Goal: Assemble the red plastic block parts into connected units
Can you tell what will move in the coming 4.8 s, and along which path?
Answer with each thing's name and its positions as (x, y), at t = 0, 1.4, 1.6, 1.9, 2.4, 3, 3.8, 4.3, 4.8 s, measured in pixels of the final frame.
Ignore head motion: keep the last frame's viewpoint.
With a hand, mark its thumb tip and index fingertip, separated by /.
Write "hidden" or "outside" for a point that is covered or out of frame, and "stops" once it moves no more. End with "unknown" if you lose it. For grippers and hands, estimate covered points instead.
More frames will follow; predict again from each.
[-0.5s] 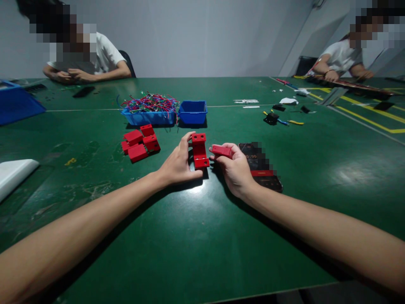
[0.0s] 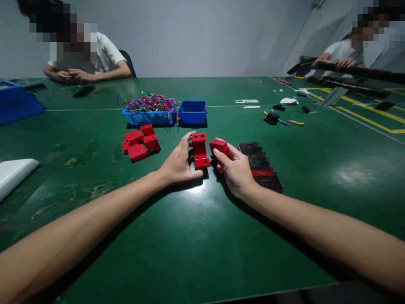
red plastic insert block: (219, 148) (217, 150) (216, 153) (220, 151) (227, 152) (227, 154) (219, 145) (217, 151) (214, 157)
left hand: (201, 170)/(199, 133) (202, 171)/(199, 132) (202, 171)/(198, 132) (202, 171)/(199, 132) (202, 172)/(198, 133) (201, 172)/(198, 133) (202, 171)/(198, 133) (205, 174)/(202, 133) (208, 174)/(204, 134)
right hand: (212, 149)/(214, 140) (216, 148)/(224, 142) (220, 143)/(224, 143) (213, 149)/(223, 142) (239, 136)/(215, 148) (235, 142)/(218, 150) (223, 140)/(218, 138) (220, 142)/(217, 144) (221, 147)/(217, 138)

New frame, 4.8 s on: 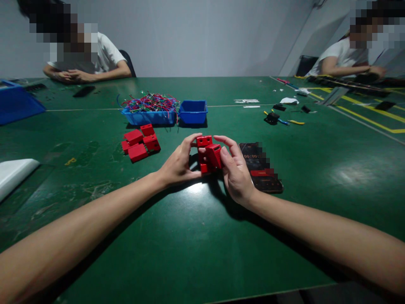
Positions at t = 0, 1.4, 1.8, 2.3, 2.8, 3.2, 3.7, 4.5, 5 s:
red plastic insert block: (137, 152) (137, 152) (137, 152) (137, 152) (137, 152) (137, 152) (162, 153) (199, 154) (220, 157)
left hand: (208, 175)/(204, 135) (208, 176)/(206, 136) (209, 177)/(207, 136) (208, 179)/(207, 137) (206, 175)/(206, 137) (200, 169)/(201, 135) (171, 163)/(144, 161) (201, 163)/(200, 139) (200, 156)/(200, 137)
right hand: (221, 147)/(217, 139) (217, 148)/(213, 140) (213, 151)/(213, 138) (209, 151)/(213, 139) (197, 175)/(210, 135) (197, 172)/(211, 136) (201, 174)/(214, 138) (202, 174)/(215, 137) (198, 177)/(211, 136)

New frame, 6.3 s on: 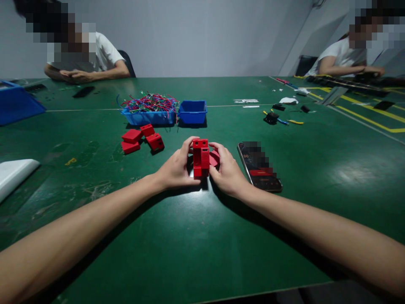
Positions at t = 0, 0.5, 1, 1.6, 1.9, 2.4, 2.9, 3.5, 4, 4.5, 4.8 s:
red plastic insert block: (214, 158) (217, 148) (217, 147) (218, 147) (217, 149) (215, 148) (218, 150) (221, 152) (220, 150) (221, 152) (223, 154)
right hand: (211, 166)/(206, 145) (224, 142)/(225, 141) (223, 141)/(223, 142) (221, 143)/(221, 139) (223, 143)/(222, 140) (210, 149)/(217, 142) (216, 143)/(217, 148) (216, 147)/(225, 144) (216, 146)/(224, 143) (232, 137)/(217, 153) (237, 135)/(218, 156)

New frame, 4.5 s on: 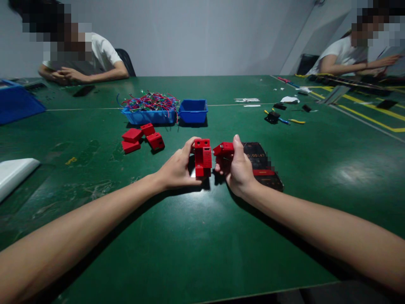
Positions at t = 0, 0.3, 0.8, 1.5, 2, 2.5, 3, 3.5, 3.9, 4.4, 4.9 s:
red plastic insert block: (207, 158) (208, 158) (207, 157) (208, 157) (207, 156) (208, 156) (208, 156) (208, 156) (209, 166) (208, 160) (201, 148)
red plastic insert block: (224, 149) (226, 152) (223, 148) (220, 142) (221, 143) (219, 146) (219, 144) (213, 150) (217, 151) (216, 151) (221, 149)
left hand: (204, 180)/(204, 140) (205, 180)/(204, 140) (204, 179)/(204, 139) (204, 179)/(203, 139) (204, 178)/(202, 139) (204, 178)/(203, 139) (204, 178)/(203, 140) (205, 177)/(203, 140) (202, 187)/(209, 146) (204, 181)/(202, 142) (202, 171)/(195, 140)
right hand: (235, 134)/(219, 151) (241, 132)/(221, 154) (229, 133)/(220, 148) (219, 142)/(222, 148) (216, 146)/(225, 146) (216, 152)/(229, 145) (213, 153)/(228, 156) (214, 152)/(225, 158) (215, 149)/(215, 139) (210, 151)/(209, 151) (224, 143)/(229, 143)

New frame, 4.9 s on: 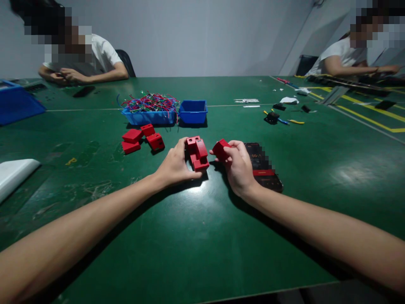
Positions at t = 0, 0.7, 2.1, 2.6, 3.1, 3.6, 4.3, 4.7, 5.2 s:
red U-shaped plastic base: (196, 155) (204, 149) (202, 146) (205, 150) (206, 151) (207, 150) (214, 150) stops
red plastic insert block: (201, 149) hidden hidden (211, 163) (211, 162) (211, 161) (219, 158) stops
red plastic insert block: (221, 150) (190, 187) (204, 162) (203, 163) (202, 163) (203, 163) (209, 163) stops
left hand: (202, 172)/(195, 141) (205, 174)/(205, 145) (205, 180)/(207, 143) (207, 183)/(209, 144) (207, 181)/(209, 144) (206, 183)/(209, 142) (218, 174)/(211, 143) (217, 176)/(209, 145) (216, 175)/(209, 146)
right hand: (223, 145)/(228, 144) (196, 193)/(183, 181) (207, 173)/(203, 149) (200, 172)/(209, 143) (201, 169)/(208, 142) (201, 166)/(208, 144) (209, 159)/(214, 144) stops

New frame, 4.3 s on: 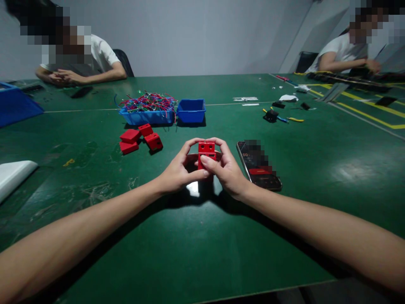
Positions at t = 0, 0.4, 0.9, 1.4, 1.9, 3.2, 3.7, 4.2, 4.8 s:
red U-shaped plastic base: (206, 149) (204, 151) (204, 151) (204, 151) (203, 150) (206, 152) (203, 149) (200, 150) (197, 149)
red plastic insert block: (212, 158) (210, 159) (210, 159) (210, 159) (209, 160) (211, 168) (208, 160) (208, 164) (203, 162)
left hand: (210, 175)/(204, 142) (209, 176)/(203, 144) (208, 175)/(202, 145) (208, 174)/(202, 146) (206, 180)/(204, 144) (204, 176)/(201, 141) (201, 169)/(201, 141) (201, 162)/(203, 146) (195, 160)/(201, 147)
right hand: (200, 159)/(207, 143) (197, 161)/(205, 145) (197, 161)/(205, 146) (196, 159)/(205, 146) (195, 162)/(204, 144) (202, 153)/(207, 142) (194, 163)/(202, 138) (188, 186)/(199, 137) (190, 185)/(196, 137)

